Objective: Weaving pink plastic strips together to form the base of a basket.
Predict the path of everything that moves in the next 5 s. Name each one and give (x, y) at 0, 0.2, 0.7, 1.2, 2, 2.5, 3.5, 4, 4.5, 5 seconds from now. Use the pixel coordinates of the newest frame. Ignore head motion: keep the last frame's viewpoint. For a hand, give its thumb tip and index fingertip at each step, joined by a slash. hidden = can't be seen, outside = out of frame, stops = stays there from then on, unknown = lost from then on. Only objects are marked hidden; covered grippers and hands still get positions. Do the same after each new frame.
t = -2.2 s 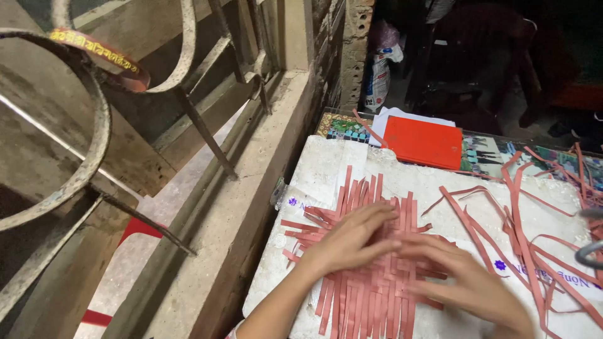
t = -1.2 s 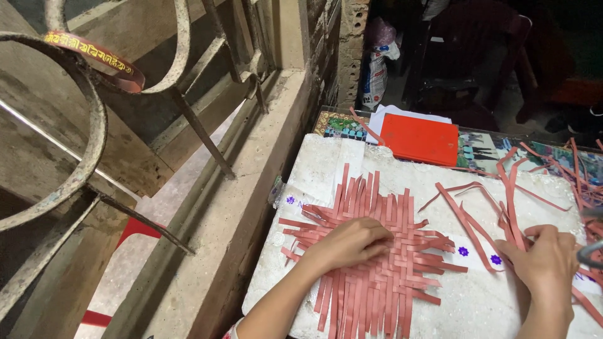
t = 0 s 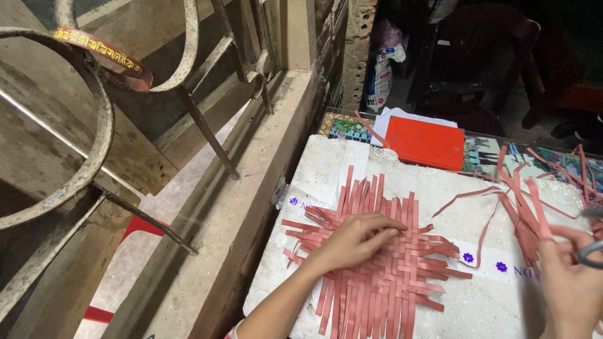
single pink plastic strip: (545, 228) (460, 229) (379, 229) (379, 215) (393, 222) (367, 186) (382, 208) (408, 224) (508, 260) (418, 203)
left hand: (396, 232)/(406, 228) (397, 230)/(408, 218) (370, 206)/(379, 188) (385, 212)/(400, 211) (393, 230)/(403, 217) (378, 204)/(376, 203) (378, 218)/(387, 208) (391, 237)/(393, 234) (346, 189)/(356, 186) (344, 196)/(348, 188)
right hand: (546, 239)/(551, 228) (464, 242)/(463, 226) (389, 258)/(386, 237) (401, 249)/(396, 241) (406, 245)/(399, 238) (398, 242)/(386, 229) (409, 237)/(411, 228) (414, 233)/(412, 218) (542, 281)/(534, 267) (429, 223)/(402, 258)

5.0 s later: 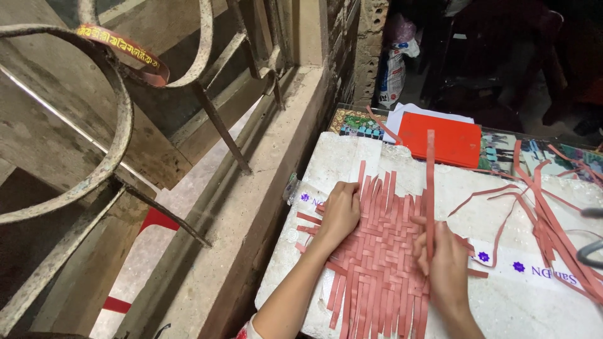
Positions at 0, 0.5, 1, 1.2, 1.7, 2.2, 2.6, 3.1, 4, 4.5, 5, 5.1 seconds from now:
single pink plastic strip: (431, 201) (439, 210) (432, 210) (431, 210) (429, 212) (429, 212) (428, 212) (429, 213) (447, 215) (455, 216) (533, 198) (529, 189)
left hand: (354, 194)/(358, 185) (360, 189)/(361, 186) (363, 187)/(361, 189) (361, 187)/(364, 185) (368, 192)/(373, 189) (361, 186)/(354, 178) (364, 188)/(365, 185) (363, 194)/(369, 193) (369, 190)/(376, 182) stops
right hand: (443, 222)/(414, 256) (433, 223)/(420, 216) (425, 226)/(414, 224) (424, 226)/(413, 224) (424, 226)/(412, 225) (423, 227)/(411, 225) (423, 227)/(411, 226) (423, 227)/(411, 226) (442, 226)/(430, 224) (451, 225)/(440, 223) (492, 226)/(484, 231) (481, 232)/(473, 233)

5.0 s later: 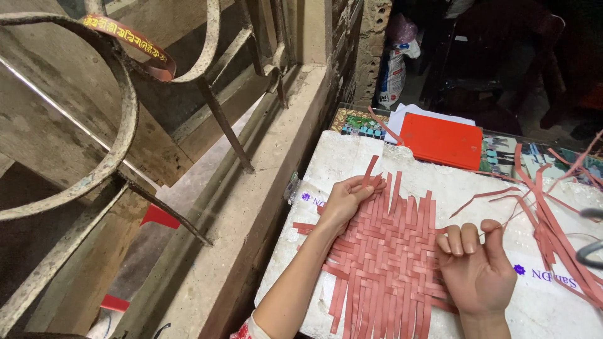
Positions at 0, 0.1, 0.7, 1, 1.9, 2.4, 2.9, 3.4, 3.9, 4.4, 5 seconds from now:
single pink plastic strip: (537, 200) (533, 190) (463, 208) (459, 208) (440, 210) (446, 211) (449, 210) (445, 211) (431, 210) (453, 208) (470, 206)
left hand: (373, 187)/(379, 179) (373, 187)/(380, 180) (349, 162)/(382, 176) (381, 192)/(379, 195) (395, 213)/(390, 193) (391, 212)/(391, 203) (404, 219)/(404, 213) (401, 233)/(404, 230) (399, 232)/(404, 234) (407, 216)/(409, 210) (398, 233)/(432, 233)
right hand: (495, 227)/(487, 232) (484, 233)/(476, 234) (458, 222)/(444, 223) (454, 223)/(440, 223) (440, 221)/(425, 223) (445, 222)/(430, 223) (447, 221)/(431, 223) (443, 221)/(429, 220) (431, 219)/(418, 225) (448, 222)/(437, 224) (448, 226)/(443, 219)

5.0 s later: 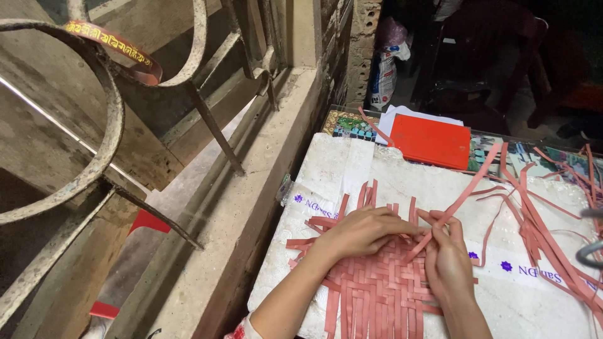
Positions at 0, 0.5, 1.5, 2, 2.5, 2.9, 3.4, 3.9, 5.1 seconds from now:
single pink plastic strip: (457, 204) (465, 192) (392, 219) (395, 218) hidden hidden hidden hidden hidden
left hand: (387, 232)/(420, 232) (391, 228)/(414, 226) (394, 249)/(408, 237) (368, 201)/(363, 167) (395, 254)/(367, 203) (395, 253)/(366, 201) (395, 253)/(367, 199) (397, 253)/(363, 205) (387, 286)/(367, 215)
right hand: (436, 225)/(431, 218) (449, 217)/(452, 199) (413, 222)/(402, 219) (416, 225)/(408, 221) (417, 225)/(417, 207) (422, 227)/(425, 226) (420, 228)/(423, 230) (414, 224)/(420, 214) (387, 244)/(387, 225)

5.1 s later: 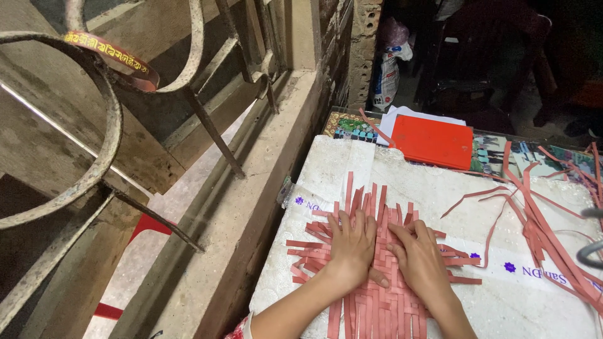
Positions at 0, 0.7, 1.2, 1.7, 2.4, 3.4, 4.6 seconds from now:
left hand: (391, 287)/(369, 216) (389, 286)/(373, 216) (390, 286)/(372, 219) (390, 285)/(373, 224) (390, 286)/(374, 223) (366, 287)/(364, 228) (366, 287)/(368, 226)
right hand: (390, 245)/(390, 226) (388, 245)/(400, 221) (389, 244)/(395, 225) (391, 245)/(395, 229) (389, 253)/(397, 224) (415, 256)/(412, 232) (388, 241)/(393, 232)

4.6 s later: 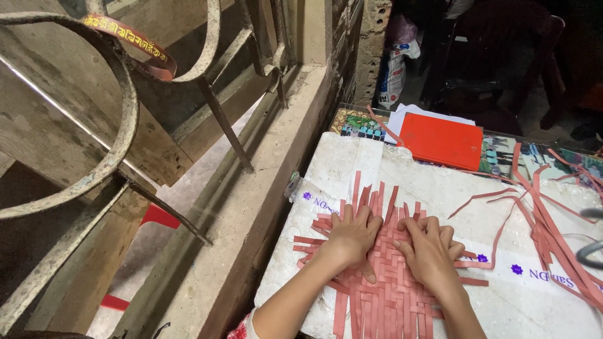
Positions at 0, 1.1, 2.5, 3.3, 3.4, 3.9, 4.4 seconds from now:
left hand: (372, 284)/(375, 224) (337, 230)/(338, 218) (384, 283)/(374, 222) (384, 283)/(375, 221) (383, 282)/(375, 221) (383, 283)/(375, 221) (383, 250)/(380, 224)
right hand: (395, 239)/(400, 231) (360, 253)/(370, 223) (386, 257)/(410, 229) (384, 254)/(404, 228) stops

